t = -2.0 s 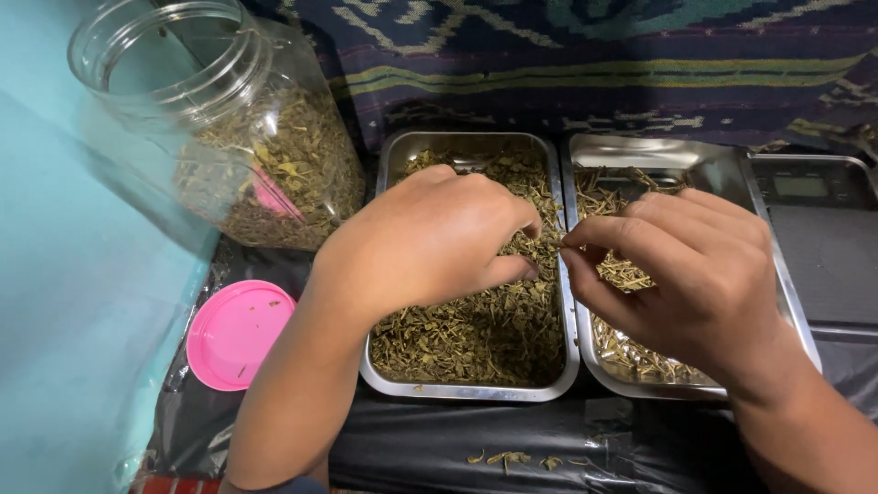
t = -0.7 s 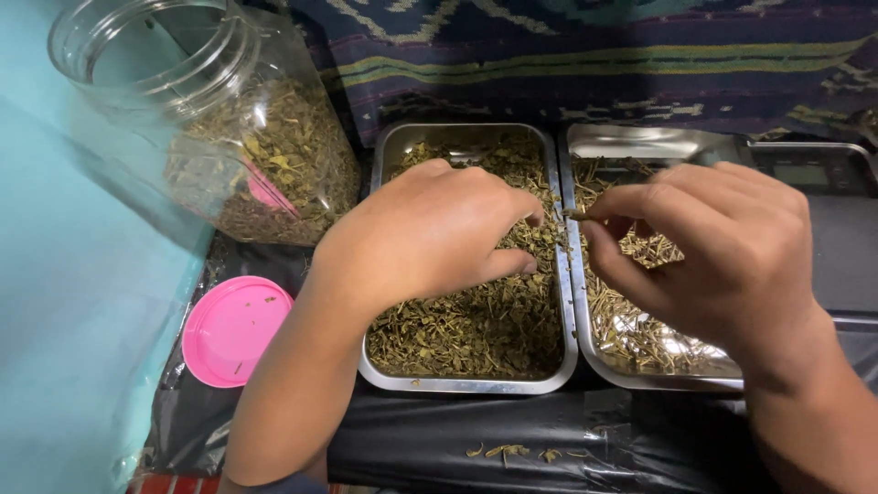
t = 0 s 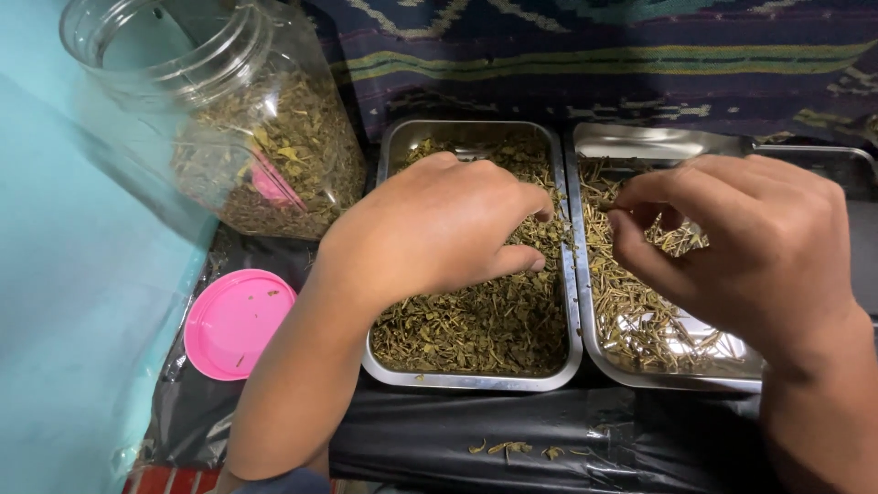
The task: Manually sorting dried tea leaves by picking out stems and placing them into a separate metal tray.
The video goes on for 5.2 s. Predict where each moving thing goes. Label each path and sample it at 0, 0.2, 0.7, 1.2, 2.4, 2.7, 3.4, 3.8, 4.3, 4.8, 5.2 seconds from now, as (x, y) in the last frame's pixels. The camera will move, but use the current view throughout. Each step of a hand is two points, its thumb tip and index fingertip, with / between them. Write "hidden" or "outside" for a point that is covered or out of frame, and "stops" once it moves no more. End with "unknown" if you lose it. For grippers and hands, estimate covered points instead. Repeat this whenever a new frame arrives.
left hand: (539, 267)/(518, 240) (538, 267)/(520, 237) (534, 261)/(535, 217) (537, 266)/(530, 224) (519, 251)/(517, 200) (517, 249)/(509, 206) (520, 248)/(514, 200) (516, 245)/(508, 197) (498, 251)/(498, 195) (516, 259)/(504, 206) (510, 281)/(522, 188)
right hand: (615, 200)/(626, 203) (633, 219)/(634, 227) (627, 252)/(637, 255) (630, 253)/(629, 260) (598, 262)/(610, 229) (598, 263)/(611, 227) (597, 271)/(610, 234) (587, 277)/(602, 239) (591, 284)/(592, 225) (586, 294)/(577, 230) (580, 306)/(564, 239)

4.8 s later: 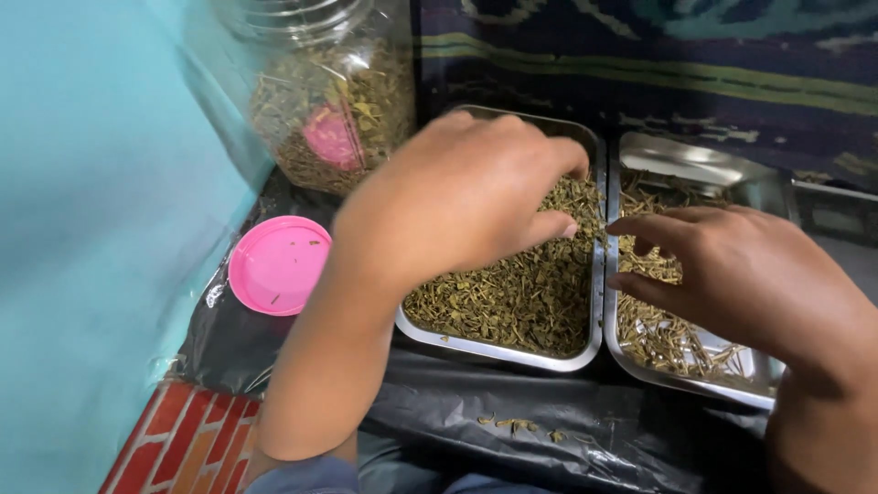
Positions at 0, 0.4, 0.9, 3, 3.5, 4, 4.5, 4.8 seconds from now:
left hand: (571, 232)/(564, 185) (546, 265)/(569, 182) (541, 215)/(539, 182) unknown
right hand: (618, 287)/(617, 227) (611, 296)/(605, 233) (594, 299)/(589, 249) (582, 297)/(573, 243) (573, 300)/(563, 248) (535, 307)/(537, 252) (537, 308)/(543, 264) (536, 305)/(549, 269)

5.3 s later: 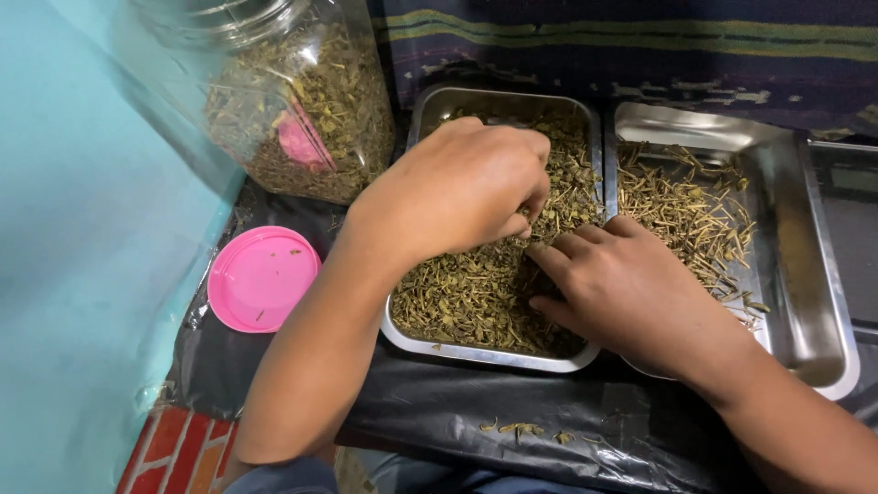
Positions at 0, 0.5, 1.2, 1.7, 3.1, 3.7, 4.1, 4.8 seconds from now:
left hand: (521, 229)/(521, 226) (533, 184)/(523, 174) (484, 206)/(488, 205) (525, 194)/(527, 217) unknown
right hand: (535, 304)/(542, 259) (535, 304)/(539, 258) (560, 293)/(552, 231) (580, 275)/(578, 215) (567, 286)/(563, 226) (566, 294)/(555, 230) (564, 298)/(551, 234) (556, 246)/(575, 220)

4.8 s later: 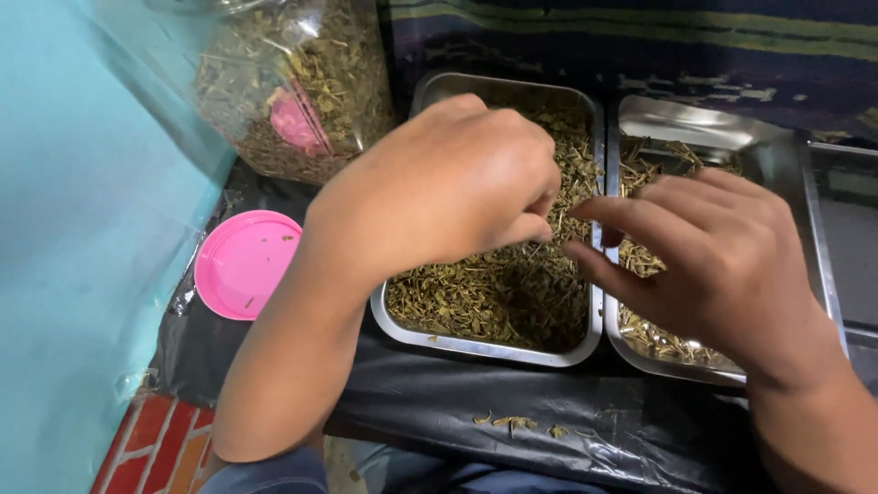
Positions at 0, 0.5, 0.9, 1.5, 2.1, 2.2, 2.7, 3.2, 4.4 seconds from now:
left hand: (543, 231)/(513, 221) (562, 229)/(540, 241) (576, 241)/(567, 242) (589, 262)/(630, 199) (576, 242)/(608, 178) (551, 247)/(583, 171) (533, 236)/(542, 168) (525, 224)/(539, 159) (526, 223)/(484, 229)
right hand: (562, 238)/(583, 212) (565, 239)/(590, 229) (584, 247)/(602, 231) (749, 203)/(780, 184) (702, 187)/(752, 259) (699, 198)/(714, 206) (597, 236)/(630, 208) (531, 286)/(529, 241) (538, 255)/(538, 213)

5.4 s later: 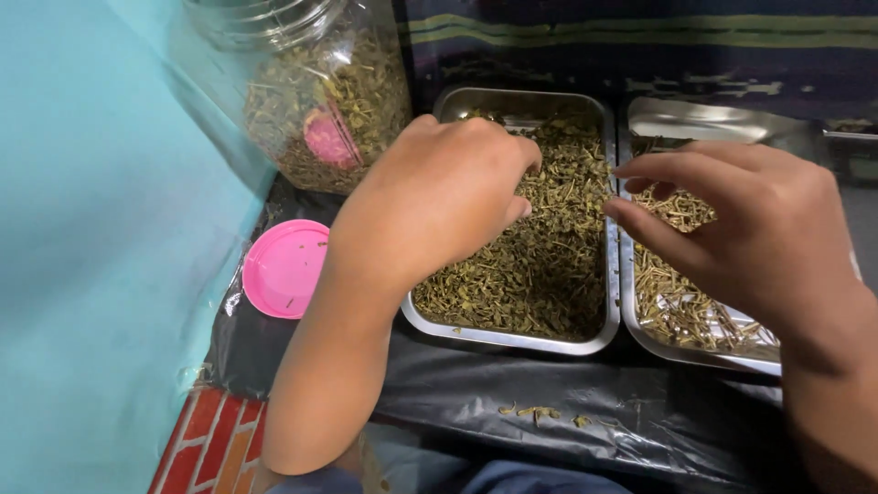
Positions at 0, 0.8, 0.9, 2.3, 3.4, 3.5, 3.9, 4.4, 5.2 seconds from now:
left hand: (519, 205)/(502, 192) (575, 200)/(538, 191) (563, 189)/(540, 187) (562, 105)/(546, 110) (607, 124)/(585, 150) (484, 0)/(468, 39) outside outside (545, 170)/(537, 105)
right hand: (607, 208)/(626, 179) (614, 209)/(627, 180) (618, 208)/(639, 175) (606, 195)/(620, 167) (631, 191)/(647, 189) (624, 190)/(644, 194) (589, 234)/(607, 206) (580, 247)/(576, 211) (568, 243)/(561, 223)

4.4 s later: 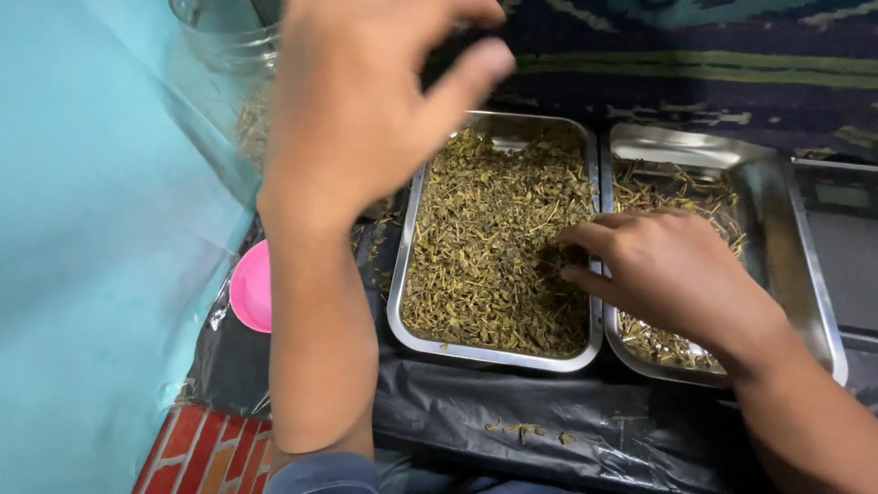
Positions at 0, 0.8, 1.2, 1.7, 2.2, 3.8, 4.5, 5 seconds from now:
left hand: (504, 43)/(495, 10) (532, 202)/(525, 140) (536, 209)/(530, 213) (588, 240)/(531, 242) (590, 240)/(533, 240) (555, 235)/(538, 203) (604, 211)/(579, 200) unknown
right hand: (567, 273)/(562, 238) (555, 268)/(548, 249) (558, 250)/(561, 234) (586, 233)/(581, 223) (592, 242)/(595, 228) (585, 246)/(601, 260) (608, 213)/(618, 199) (572, 243)/(586, 214)

